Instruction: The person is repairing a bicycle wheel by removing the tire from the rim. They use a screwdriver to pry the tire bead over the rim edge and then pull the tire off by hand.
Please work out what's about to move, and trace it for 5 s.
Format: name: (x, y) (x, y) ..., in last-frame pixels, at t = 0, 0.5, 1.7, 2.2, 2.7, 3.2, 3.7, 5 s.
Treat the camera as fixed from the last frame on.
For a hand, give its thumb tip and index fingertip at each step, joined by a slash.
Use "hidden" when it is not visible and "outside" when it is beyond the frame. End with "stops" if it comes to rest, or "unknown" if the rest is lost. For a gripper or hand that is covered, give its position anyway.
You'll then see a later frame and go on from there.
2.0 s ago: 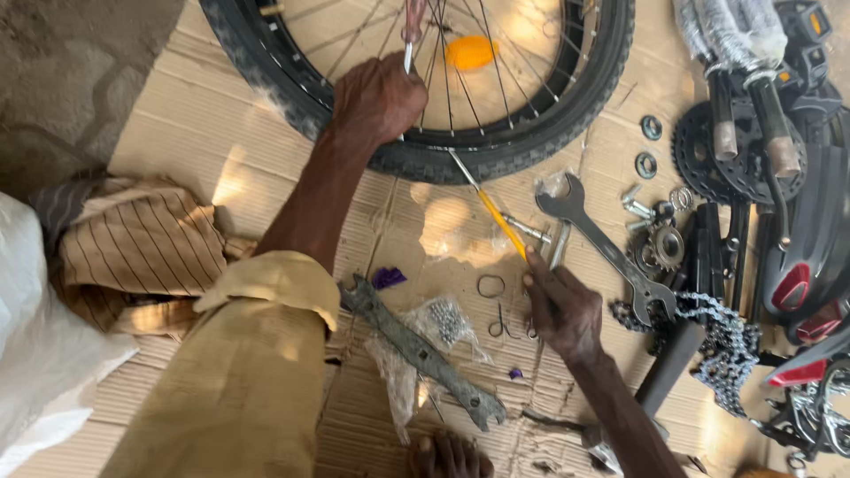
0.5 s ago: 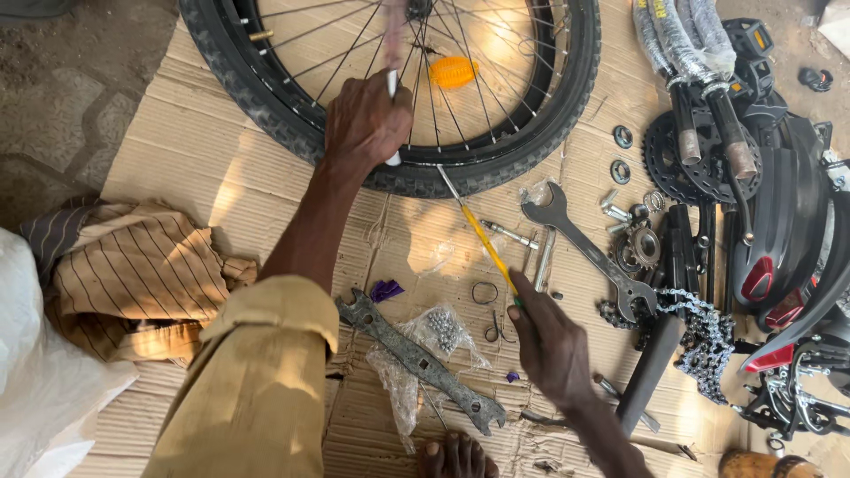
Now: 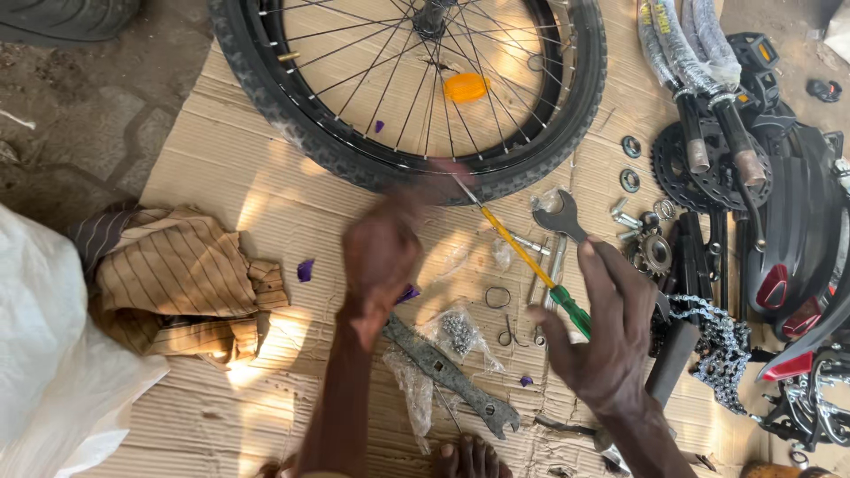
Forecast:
bicycle wheel with black tire: (418, 66) (418, 66) (414, 84) (416, 82) (410, 82) (394, 83) (401, 88) (387, 103)
screwdriver with reddish-brown handle: (432, 179) (452, 284) (439, 245) (428, 231) (432, 210) (404, 204) (416, 196) hidden
left hand: (408, 213)/(417, 207) (416, 235)/(379, 213) (398, 194)/(388, 184) (404, 198)/(399, 190) (402, 198)/(400, 192) (391, 194)/(388, 185) (391, 194)/(387, 188) (354, 175)/(379, 174)
right hand: (524, 305)/(584, 248) (479, 307)/(474, 294) (446, 276)/(444, 239) (428, 268)/(427, 246) (446, 242)/(440, 223) (413, 256)/(424, 225) (432, 229)/(432, 210) (404, 193)/(424, 190)

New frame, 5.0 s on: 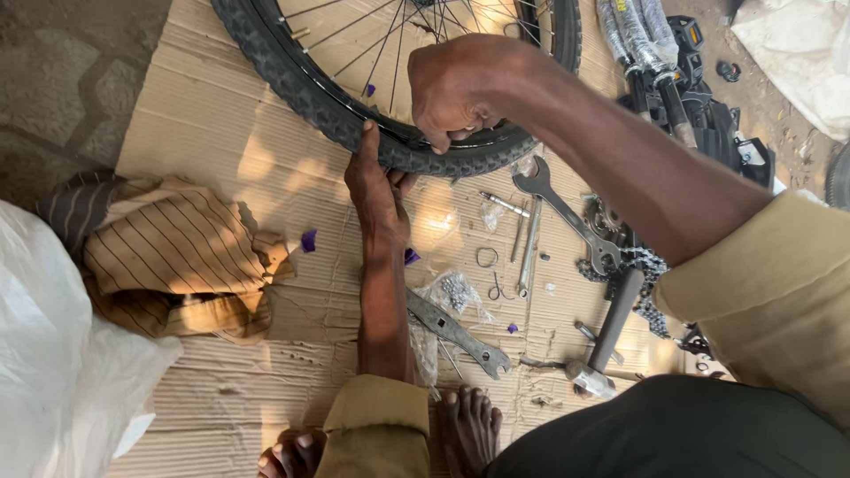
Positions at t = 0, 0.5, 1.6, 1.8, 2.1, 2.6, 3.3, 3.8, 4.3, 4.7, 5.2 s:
bicycle wheel with black tire: (398, 50) (394, 51) outside outside outside outside (408, 21) (416, 12) (415, 7) (414, 12) (419, 2)
yellow screwdriver with green handle: (566, 129) (566, 129) (566, 129) (566, 129) (566, 129) (566, 129) (566, 129) (566, 129) (513, 155) (489, 262) (541, 236)
screwdriver with reddish-brown handle: hidden (428, 120) (438, 63) (438, 51) (439, 31) (431, 30) (416, 9) (421, 5) outside outside outside
left hand: (369, 126)/(387, 128) (349, 123)/(386, 125) (429, 97)/(381, 85) (420, 87)/(357, 80) (427, 79)/(364, 78) (416, 63)/(361, 42) (392, 44)/outside (400, 42)/outside (400, 36)/outside (401, 41)/outside (410, 39)/outside
right hand: (434, 147)/(454, 144) (452, 119)/(458, 114) (449, 63)/(426, 64) (446, 48)/(418, 32) (435, 58)/(404, 0) (437, 14)/(421, 3) (597, 94)/(587, 79) (550, 135)/(545, 110) (562, 120)/(550, 93) (520, 236)/(513, 206) (559, 274)/(556, 264)

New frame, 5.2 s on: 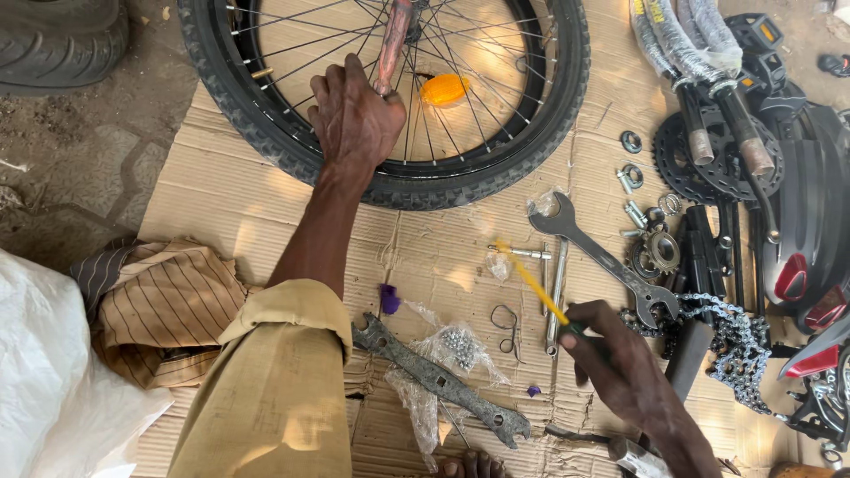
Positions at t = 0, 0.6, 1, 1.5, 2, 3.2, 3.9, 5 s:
bicycle wheel with black tire: (394, 66) (402, 83) (397, 95) (413, 97) (406, 86) (401, 83) (405, 75) (409, 70)
yellow screwdriver with green handle: (542, 293) (489, 247) (491, 261) (472, 239) (474, 240) (494, 150) (540, 155) (482, 220)
left hand: (389, 102)/(356, 70) (410, 89)/(345, 43) (403, 103)/(348, 71) (391, 83)/(361, 85) (387, 94)/(349, 61) (390, 75)/(352, 60) (390, 77)/(359, 57) (384, 88)/(356, 67)
right hand: (564, 339)/(564, 325) (525, 299)/(519, 272) (518, 319)/(521, 284) (499, 292)/(498, 264) (506, 300)/(505, 269) (546, 143)/(549, 152) (622, 154)/(621, 155) (518, 275)/(517, 244)

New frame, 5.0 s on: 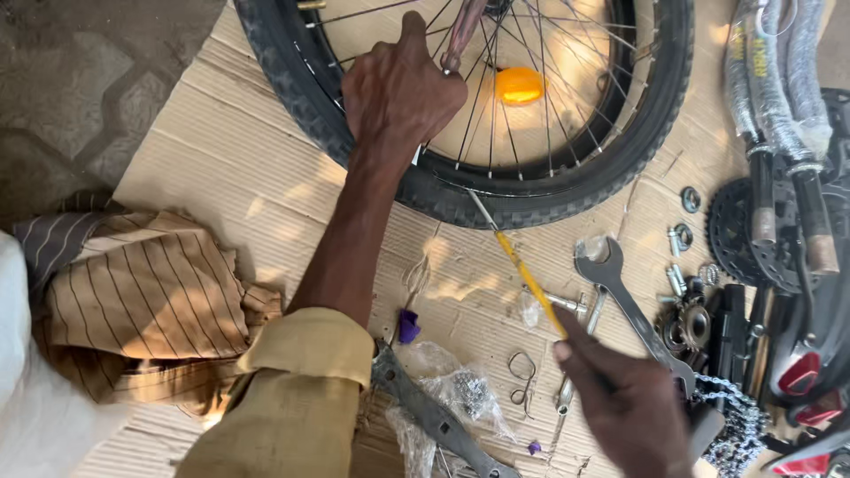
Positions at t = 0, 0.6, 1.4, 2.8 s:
bicycle wheel with black tire: (475, 74) (467, 77) (466, 57) (460, 65)
yellow screwdriver with green handle: (531, 283) (596, 183) (616, 165) outside
screwdriver with reddish-brown handle: (460, 42) (451, 41) (441, 21) (421, 71)
left hand: (440, 87)/(412, 52) (442, 73)/(416, 50) (436, 72)/(423, 49) (382, 127)/(373, 126)
right hand: (562, 358)/(565, 319) (664, 172)/(660, 183) (683, 168)/(669, 151) (431, 37)/(441, 12)

